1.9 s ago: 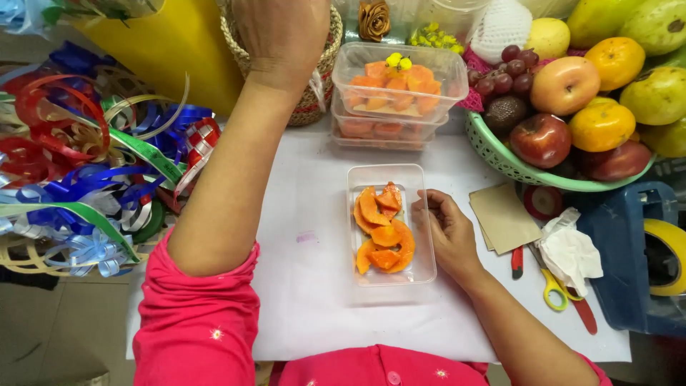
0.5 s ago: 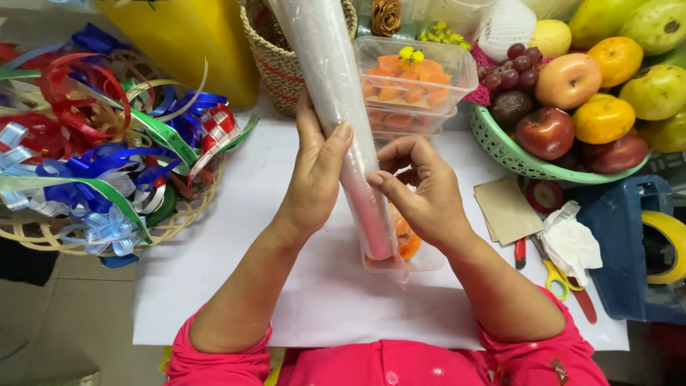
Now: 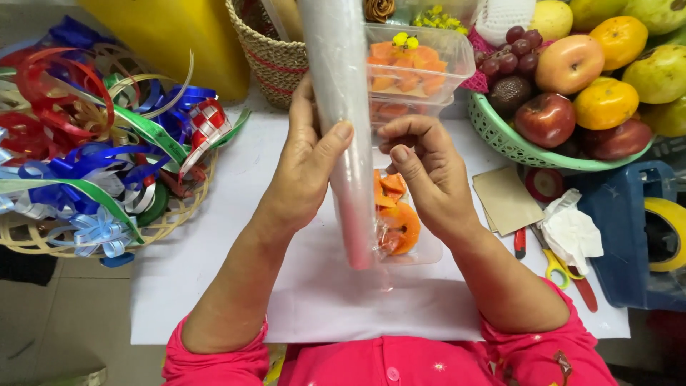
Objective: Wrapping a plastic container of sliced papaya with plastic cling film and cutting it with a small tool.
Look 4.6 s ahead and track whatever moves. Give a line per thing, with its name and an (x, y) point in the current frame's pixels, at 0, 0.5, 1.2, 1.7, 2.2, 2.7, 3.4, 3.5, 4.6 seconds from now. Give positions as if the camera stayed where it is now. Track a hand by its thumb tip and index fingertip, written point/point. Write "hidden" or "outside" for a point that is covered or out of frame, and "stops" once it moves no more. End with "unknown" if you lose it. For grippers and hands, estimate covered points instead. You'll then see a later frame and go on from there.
roll of clear cling film: (345, 123) (383, 153) (389, 171) (385, 171) (378, 161) (368, 178) (331, 180) (331, 183) (327, 185)
left hand: (345, 124)/(325, 67) (397, 169)/(381, 99) (393, 179)/(400, 136) (390, 180)/(392, 142) (397, 176)/(386, 138) (381, 171)/(378, 146) (342, 179)/(340, 156) (338, 175)/(342, 163) (333, 169)/(340, 166)
right hand: (397, 149)/(392, 135) (422, 132)/(429, 131) (483, 99)/(467, 97) (485, 95)/(489, 101) (493, 90)/(495, 99) (484, 99)/(453, 105) (398, 156)/(408, 126) (392, 161)/(396, 130) (362, 255)/(363, 258)

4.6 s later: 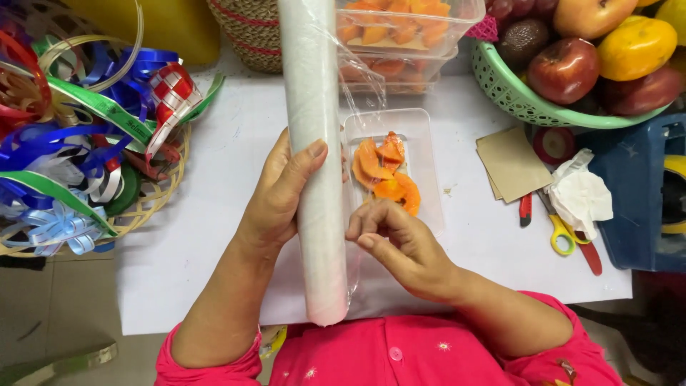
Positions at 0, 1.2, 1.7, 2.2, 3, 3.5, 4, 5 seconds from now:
roll of clear cling film: (317, 161) (362, 204) (359, 202) (359, 196) (370, 212) (354, 221) (341, 212) (301, 205)
left hand: (323, 142)/(331, 137) (377, 186)/(387, 157) (372, 186)/(375, 159) (359, 181)/(366, 172) (384, 204)/(379, 173) (366, 209)/(362, 186) (346, 207)/(353, 184) (305, 187)/(310, 183)
right hand: (361, 237)/(361, 240) (453, 131)/(414, 124) (435, 123)/(436, 109) (462, 116)/(460, 88) (449, 146)/(487, 93) (461, 144)/(500, 80) (477, 147)/(511, 81) (447, 136)/(468, 78)

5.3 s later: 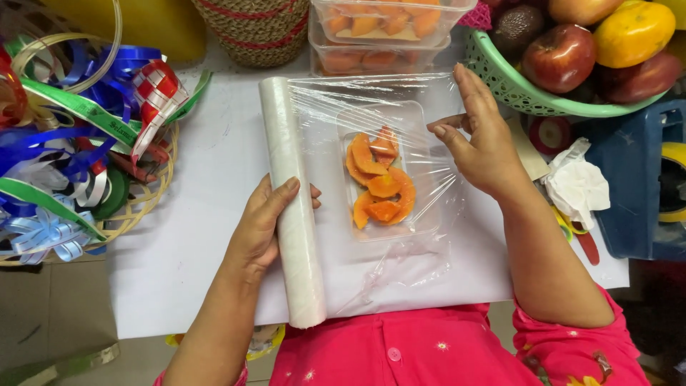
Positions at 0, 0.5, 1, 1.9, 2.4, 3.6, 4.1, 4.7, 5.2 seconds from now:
roll of clear cling film: (292, 202) (284, 203) (284, 207) (273, 204) (279, 206) (287, 205) stops
left hand: (297, 182)/(299, 179) (289, 183)/(290, 178) (291, 185)/(286, 181) (287, 183)/(239, 152) (307, 176)/(270, 130) (358, 141)/(332, 99) (364, 163)/(343, 110) stops
right hand: (439, 128)/(457, 68) (433, 127)/(447, 71) (428, 129)/(439, 75) (431, 130)/(441, 81) (431, 131)/(439, 86) (439, 132)/(435, 100) (464, 135)/(447, 127) (455, 223)/(444, 205) (458, 208)/(448, 207)

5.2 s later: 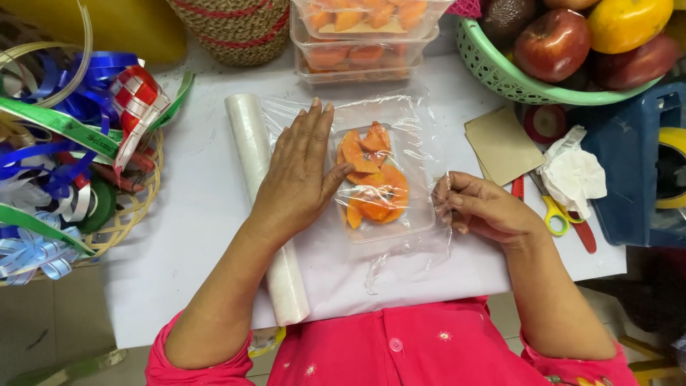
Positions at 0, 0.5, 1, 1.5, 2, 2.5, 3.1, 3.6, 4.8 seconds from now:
roll of clear cling film: (268, 209) (268, 209) (268, 209) (268, 209) (268, 209) (268, 209) (268, 209) (289, 207) (280, 208)
left hand: (352, 164)/(329, 108) (351, 165)/(329, 108) (353, 167)/(330, 108) (351, 166)/(328, 107) (348, 162)/(324, 102) (340, 178)/(315, 110) (313, 110)/(309, 71) (307, 102)/(320, 94) (317, 116)/(307, 87)
right hand: (449, 201)/(439, 200) (450, 192)/(447, 193) (463, 185)/(462, 192) (455, 211)/(456, 201) (443, 171)/(441, 146) (448, 240)/(441, 174) (464, 152)/(457, 117) (418, 96)/(409, 85) (429, 100)/(424, 67)

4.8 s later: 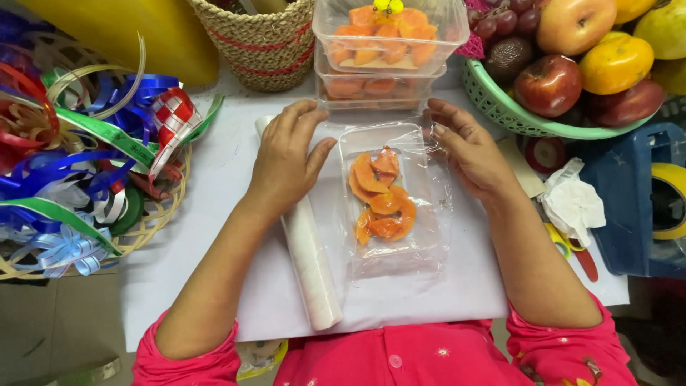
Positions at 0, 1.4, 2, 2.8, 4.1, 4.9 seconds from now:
roll of clear cling film: (298, 221) (290, 226) (294, 216) (291, 219) (284, 216) (289, 220)
left hand: (334, 141)/(327, 114) (340, 294)/(317, 208) (300, 106)/(294, 99) (300, 127)/(298, 133) (294, 120)/(293, 129) (299, 116)/(295, 123)
right hand: (436, 130)/(433, 102) (444, 259)/(442, 256) (440, 102)/(434, 108) (436, 109)/(431, 96) (435, 101)/(441, 94) (453, 95)/(446, 103)

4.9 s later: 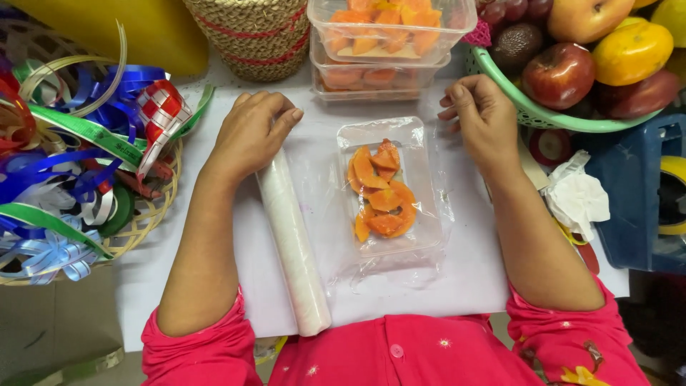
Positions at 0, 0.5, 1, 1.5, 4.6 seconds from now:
left hand: (296, 109)/(292, 116) (338, 124)/(336, 118) (449, 176)/(424, 157) (456, 169)/(430, 150) (438, 167)/(418, 153)
right hand: (459, 86)/(451, 94) (458, 224)/(443, 215) (447, 237)/(443, 236) (444, 242)/(444, 204) outside

